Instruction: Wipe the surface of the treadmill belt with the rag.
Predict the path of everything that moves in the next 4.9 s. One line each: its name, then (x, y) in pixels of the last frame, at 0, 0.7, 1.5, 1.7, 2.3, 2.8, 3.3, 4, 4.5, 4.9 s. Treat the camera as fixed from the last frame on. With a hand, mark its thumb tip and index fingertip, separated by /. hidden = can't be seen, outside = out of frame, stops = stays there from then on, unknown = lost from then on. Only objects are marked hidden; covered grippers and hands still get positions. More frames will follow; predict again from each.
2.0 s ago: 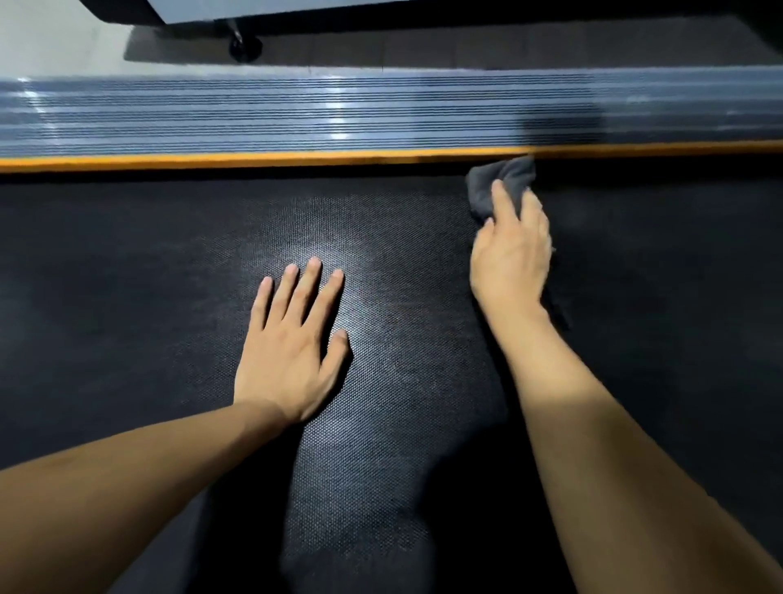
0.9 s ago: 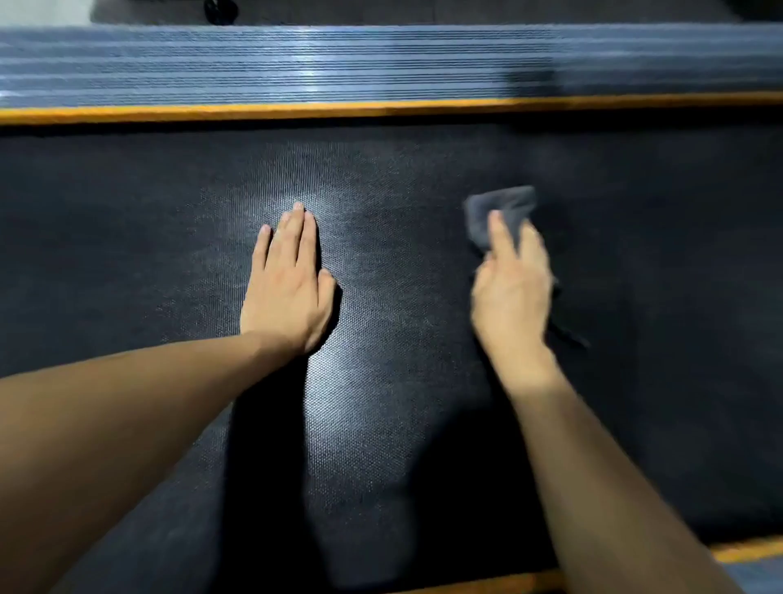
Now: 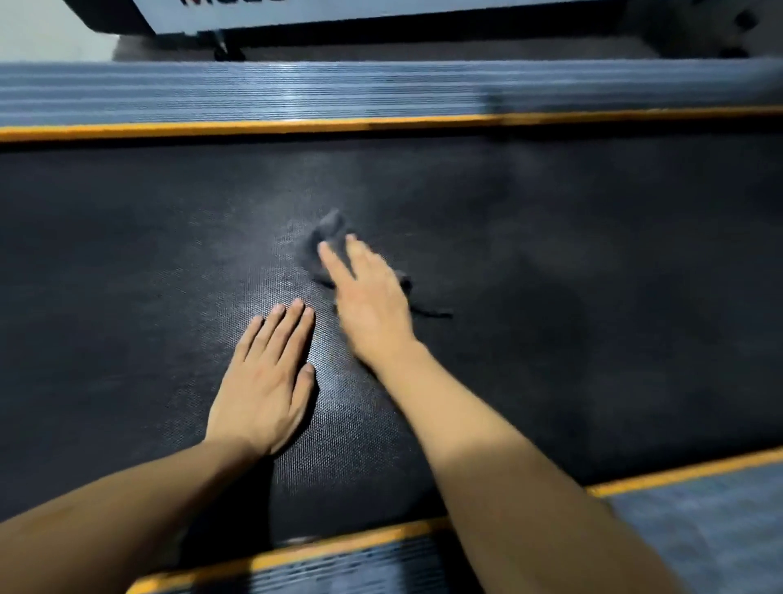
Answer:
dark gray rag: (330, 245) (454, 272) (517, 285) (383, 309) (448, 317) (505, 353) (434, 386) (495, 379) (311, 417) (286, 243)
left hand: (308, 363)/(305, 312) (308, 360)/(300, 310) (301, 461)/(288, 372) (306, 478)/(284, 377) (304, 490)/(289, 373) (303, 494)/(289, 371) (304, 494)/(291, 372) (304, 487)/(289, 370) (286, 470)/(271, 372) (202, 378)/(210, 326)
right hand: (349, 289)/(337, 240) (449, 325)/(460, 274) (508, 320)/(514, 282) (383, 366)/(388, 316) (434, 361)/(449, 315) (500, 402)/(516, 349) (440, 440)/(438, 380) (486, 423)/(490, 378) (304, 460)/(305, 406) (280, 273)/(283, 233)

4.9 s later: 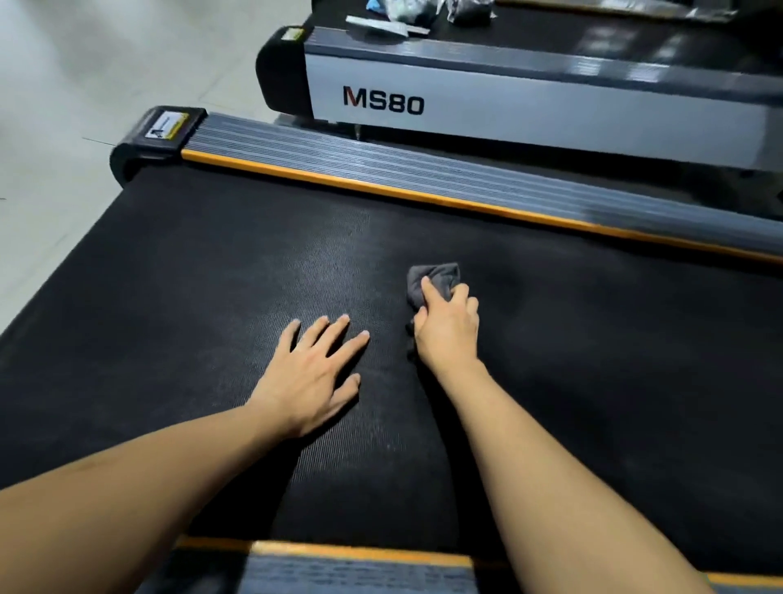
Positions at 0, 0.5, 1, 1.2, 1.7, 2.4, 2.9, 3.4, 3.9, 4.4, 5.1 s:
dark gray rag: (433, 283) (403, 208) (460, 224) (332, 219) (429, 246) (339, 270) (489, 306) (436, 318) (301, 345) (464, 368) (366, 373)
left hand: (357, 375)/(362, 335) (304, 282)/(283, 256) (299, 308)/(289, 269) (297, 308)/(290, 271) (297, 307)/(289, 270) (285, 305)/(274, 273) (251, 432)/(256, 347) (255, 433)/(259, 346) (258, 435)/(258, 350) (234, 477)/(236, 398) (239, 482)/(257, 372)
right hand: (423, 306)/(431, 275) (388, 227)/(401, 210) (450, 244)/(463, 225) (335, 253)/(338, 227) (412, 279)/(419, 256) (339, 307)/(347, 275) (471, 334)/(487, 307) (421, 355)/(437, 318) (307, 392)/(313, 338) (450, 402)/(460, 364) (360, 427)/(373, 371)

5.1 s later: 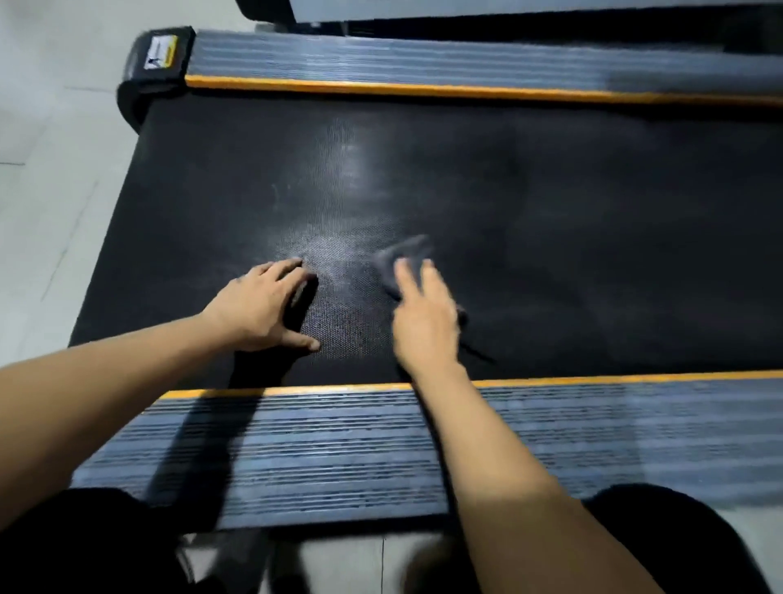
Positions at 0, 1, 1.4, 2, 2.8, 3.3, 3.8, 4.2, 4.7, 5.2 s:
dark gray rag: (405, 261) (340, 268) (302, 141) (153, 101) (229, 123) (129, 150) (248, 152) (278, 165) (160, 196) (159, 217)
left hand: (322, 350)/(313, 272) (276, 305)/(278, 270) (216, 225)/(218, 197) (209, 208)/(209, 180) (186, 232)/(188, 201) (189, 239)/(191, 214) (165, 292)/(162, 254) (166, 290)/(165, 255) (163, 290)/(165, 255) (133, 318)/(140, 294)
right hand: (407, 305)/(411, 258) (344, 310)/(341, 266) (307, 168)/(304, 134) (167, 126)/(152, 101) (247, 151)/(237, 128) (155, 170)/(132, 153) (253, 183)/(251, 159) (284, 196)/(281, 168) (189, 225)/(169, 195) (179, 251)/(168, 220)

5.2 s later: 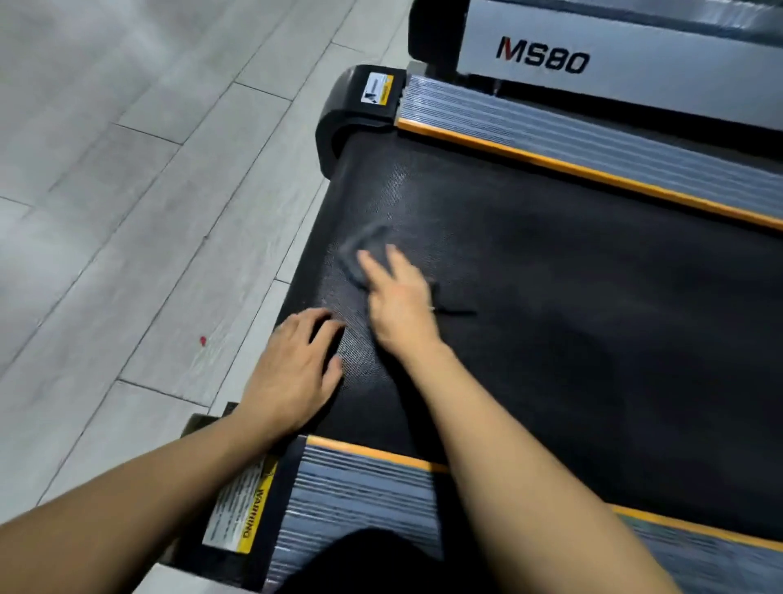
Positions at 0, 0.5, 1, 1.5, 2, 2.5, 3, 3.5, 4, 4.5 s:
dark gray rag: (367, 256) (579, 340) (487, 349) (342, 375) (332, 262) (263, 330) (235, 351) (270, 283) (311, 182) (400, 160)
left hand: (339, 358)/(334, 329) (337, 401)/(337, 344) (336, 405)/(315, 346) (271, 383)/(277, 342) (254, 389)/(272, 368) (267, 442)/(276, 424) (289, 412)/(284, 417) (325, 330)/(326, 327) (325, 341)/(325, 322) (328, 342)/(325, 324)
right hand: (378, 295)/(370, 260) (557, 374)/(574, 336) (494, 402)/(489, 350) (355, 412)/(332, 373) (344, 294)/(326, 261) (293, 343)/(268, 329) (260, 355)/(241, 354) (288, 287)/(274, 292) (327, 197)/(315, 188) (412, 185)/(403, 162)

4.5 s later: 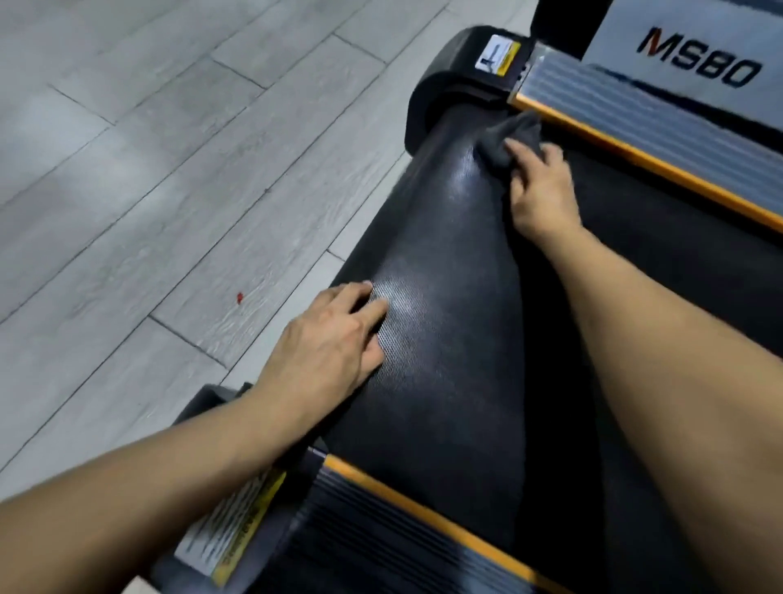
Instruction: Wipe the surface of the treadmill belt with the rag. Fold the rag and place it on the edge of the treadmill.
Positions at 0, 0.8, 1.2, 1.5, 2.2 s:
dark gray rag: (509, 142) (571, 345) (494, 381) (539, 538) outside
left hand: (375, 343)/(376, 319) (386, 358)/(380, 295) (473, 400)/(446, 368) (552, 496)/(545, 478) outside/(383, 575)
right hand: (517, 176)/(512, 146) (548, 392)/(561, 343) (506, 442)/(508, 375) (559, 555)/(649, 464) outside/(516, 585)

